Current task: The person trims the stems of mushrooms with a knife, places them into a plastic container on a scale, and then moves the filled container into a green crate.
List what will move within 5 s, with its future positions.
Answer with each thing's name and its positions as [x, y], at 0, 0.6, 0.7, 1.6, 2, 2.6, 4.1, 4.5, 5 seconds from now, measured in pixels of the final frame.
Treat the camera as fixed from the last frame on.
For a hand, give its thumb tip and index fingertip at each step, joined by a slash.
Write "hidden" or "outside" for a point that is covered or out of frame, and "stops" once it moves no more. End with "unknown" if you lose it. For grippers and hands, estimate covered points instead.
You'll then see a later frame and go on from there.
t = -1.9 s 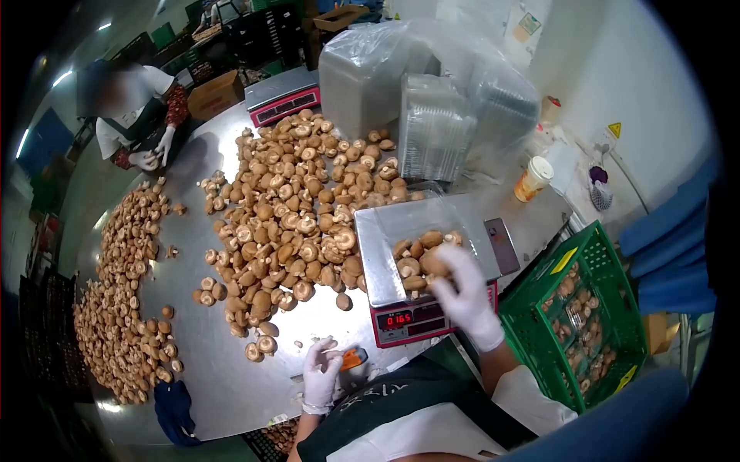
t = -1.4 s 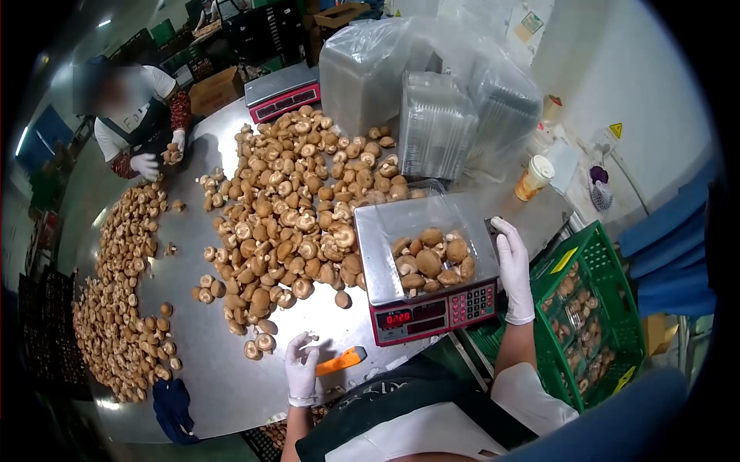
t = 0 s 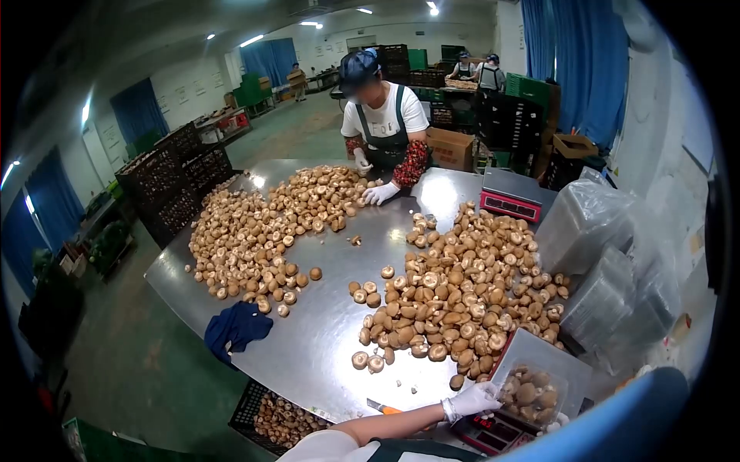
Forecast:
clear plastic clamshell container: [530, 394] [487, 406] [476, 409] hidden outside hidden hidden hidden hidden
left hand: [501, 402]/[496, 397] [458, 411]/[466, 374] [452, 397]/[460, 377] [459, 420]/[471, 396] [448, 410]/[459, 388] [393, 395]/[391, 376] [398, 380]/[409, 357] [368, 395]/[355, 367] [364, 398]/[354, 377]
right hand: [548, 424]/[550, 414] [524, 413]/[525, 410] [521, 415]/[522, 411] unknown

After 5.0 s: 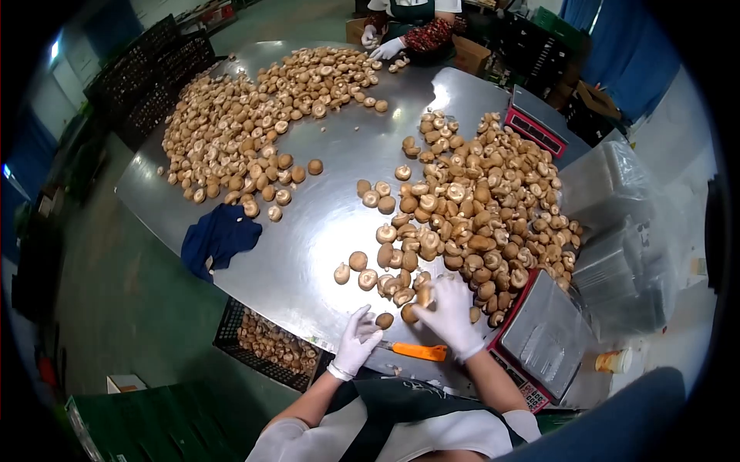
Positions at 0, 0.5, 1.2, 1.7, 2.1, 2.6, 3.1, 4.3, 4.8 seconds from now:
brown mushroom: hidden hidden [388, 280] [235, 316] hidden hidden hidden hidden hidden
handful of brown mushrooms: hidden hidden hidden hidden [345, 276] [382, 254] [375, 319] [437, 340] [375, 333]
handful of brown mushrooms: hidden hidden [435, 294] [427, 290] [415, 285] [448, 293] [416, 310] [472, 367] [428, 361]
left hand: [379, 334]/[368, 307] [273, 325]/[254, 312] [391, 290]/[396, 275] [246, 318]/[227, 305] [345, 291]/[333, 262] [383, 265]/[393, 238] [378, 335]/[391, 305] [428, 348]/[454, 322] [361, 335]/[380, 312]
right hand: [416, 309]/[427, 290] [416, 302]/[418, 287] [432, 304]/[443, 286] [422, 303]/[429, 284] [410, 293]/[413, 270] [435, 295]/[444, 276] [419, 314]/[418, 305] [464, 379]/[474, 348] [426, 376]/[431, 349]

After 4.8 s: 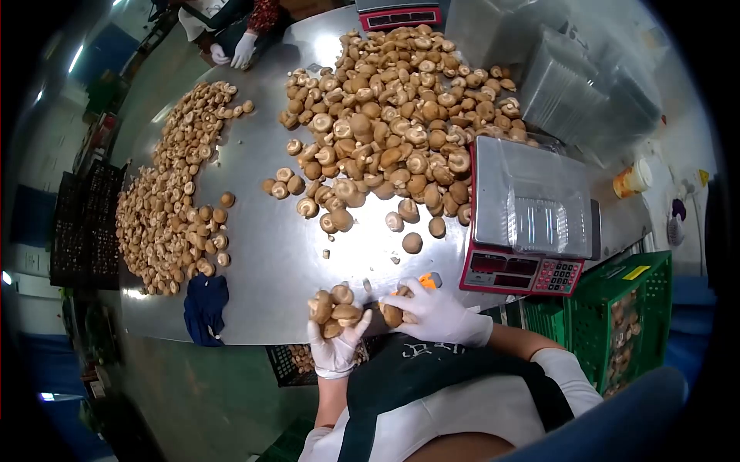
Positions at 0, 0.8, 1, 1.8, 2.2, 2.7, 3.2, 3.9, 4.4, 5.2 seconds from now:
handful of brown mushrooms: [334, 311] [543, 206] [539, 222] [539, 222] [539, 222] [539, 222] [539, 222] [539, 222] [539, 222] hidden
handful of brown mushrooms: [395, 310] [558, 219] [562, 219] [562, 219] [562, 219] [562, 219] [562, 219] [562, 219] [562, 219] hidden
handful of brown mushrooms: hidden hidden hidden hidden hidden [350, 224] [337, 225] [338, 220] [390, 241] [432, 261]
brown mushroom: hidden hidden hidden hidden hidden hidden [413, 234] [424, 234] [476, 251] [534, 254]
left hand: [306, 325]/[320, 291] [550, 237]/[566, 200] [544, 234]/[553, 189] [392, 264]/[384, 244] [389, 262]/[381, 248] [381, 243]/[370, 229] [361, 242]/[341, 222] [342, 232]/[344, 221] [366, 223]/[405, 222] [424, 250]/[449, 244]
right hand: [402, 325]/[387, 298] [557, 230]/[566, 195] [567, 234]/[575, 203] [441, 286]/[434, 268] [418, 228]/[416, 202] [431, 239]/[426, 227] [414, 238]/[416, 220] [423, 240]/[421, 221] [503, 240]/[474, 233] [536, 270]/[534, 233]

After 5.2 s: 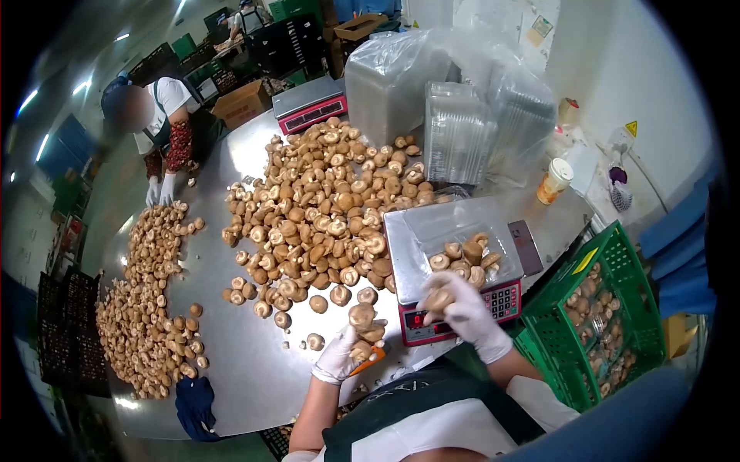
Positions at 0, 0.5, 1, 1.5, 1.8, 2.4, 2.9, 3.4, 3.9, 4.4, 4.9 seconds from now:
orange utility knife: [368, 363] [368, 363] [368, 363] [368, 363] [368, 363] [360, 367] [353, 371] [339, 382] [354, 374] [360, 373] [350, 375]
handful of brown mushrooms: [365, 330] [371, 334] [367, 331] [459, 263] [459, 264] [459, 264] hidden hidden hidden hidden hidden
brown mushroom: [437, 300] [417, 322] [429, 329] [401, 367] [403, 356] [348, 368] [286, 389] [308, 388] [301, 388] stops
left hand: [346, 325]/[372, 314] [364, 334]/[371, 319] [388, 341]/[374, 317] [466, 284]/[471, 247] [452, 295]/[439, 248] [343, 378]/[343, 362] [288, 394]/[278, 381] [318, 396]/[304, 384] [316, 397]/[291, 386] [312, 396]/[286, 396] [306, 399]/[294, 385]
right hand: [443, 312]/[433, 284] [396, 324]/[399, 322] [405, 337]/[405, 334] [393, 373]/[382, 356] [396, 365]/[386, 347] [349, 378]/[339, 350] [363, 370]/[352, 362] [338, 388]/[330, 378] [348, 383]/[340, 373] [356, 382]/[356, 372] [342, 388]/[339, 378]

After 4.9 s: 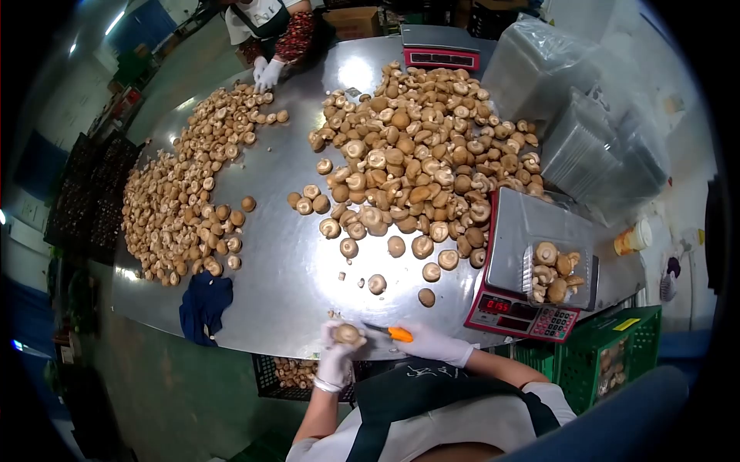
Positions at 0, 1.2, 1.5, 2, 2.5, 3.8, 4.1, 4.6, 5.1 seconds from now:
clear plastic clamshell container: [555, 273] [555, 273] [555, 273] [555, 273] [555, 273] [534, 260] [532, 262] [515, 286] [520, 303]
orange utility knife: [399, 334] [413, 328] stops
brown mushroom: [427, 298] [465, 312] [588, 278] hidden hidden hidden hidden hidden hidden
left hand: [352, 347]/[344, 326] [447, 253]/[446, 235] [561, 266]/[565, 240] [596, 273]/[596, 266] [530, 235]/[533, 224] [488, 263]/[492, 271] [496, 283]/[496, 276] [489, 312]/[497, 267] [490, 329]/[496, 308]
right hand: [393, 346]/[392, 334] [464, 322]/[463, 302] [578, 287]/[589, 271] [587, 303]/[594, 288] [596, 289]/[598, 277] [581, 275]/[578, 261] [561, 293]/[559, 287] [550, 308]/[554, 305] [533, 353]/[555, 301]

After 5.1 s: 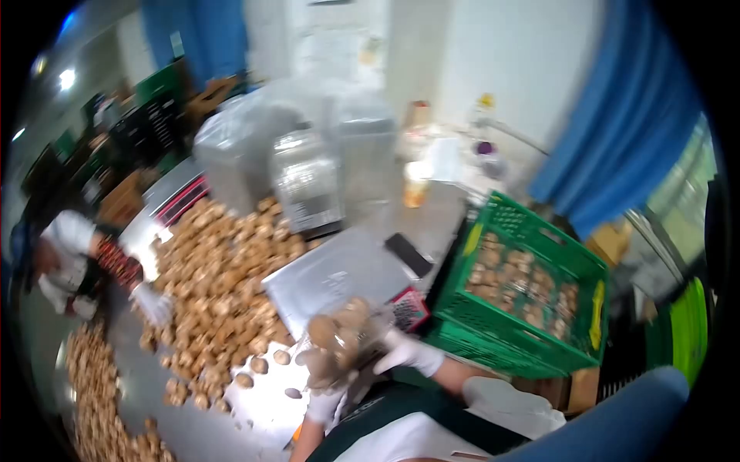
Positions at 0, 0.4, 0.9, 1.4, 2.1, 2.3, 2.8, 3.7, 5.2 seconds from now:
clear plastic clamshell container: [341, 343] [528, 261] [519, 301] hidden hidden hidden hidden hidden hidden
clear plastic clamshell container: hidden hidden hidden hidden [296, 176] [281, 207] [314, 311] [305, 324] [305, 324]
handful of brown mushrooms: hidden hidden hidden hidden hidden hidden [203, 357] outside hidden
left hand: [350, 375]/[337, 358] [362, 370]/[351, 338] [326, 367]/[313, 343] [277, 405]/[257, 391] [265, 429]/[252, 427] [241, 408]/[226, 402] [207, 354]/[197, 348] outside outside
right hand: [373, 371]/[351, 324] [535, 271]/[542, 263] [519, 319]/[531, 322] [338, 185]/[338, 179] [308, 146]/[306, 147] [311, 248]/[306, 251] [335, 347]/[324, 332] outside [234, 442]/[225, 438]

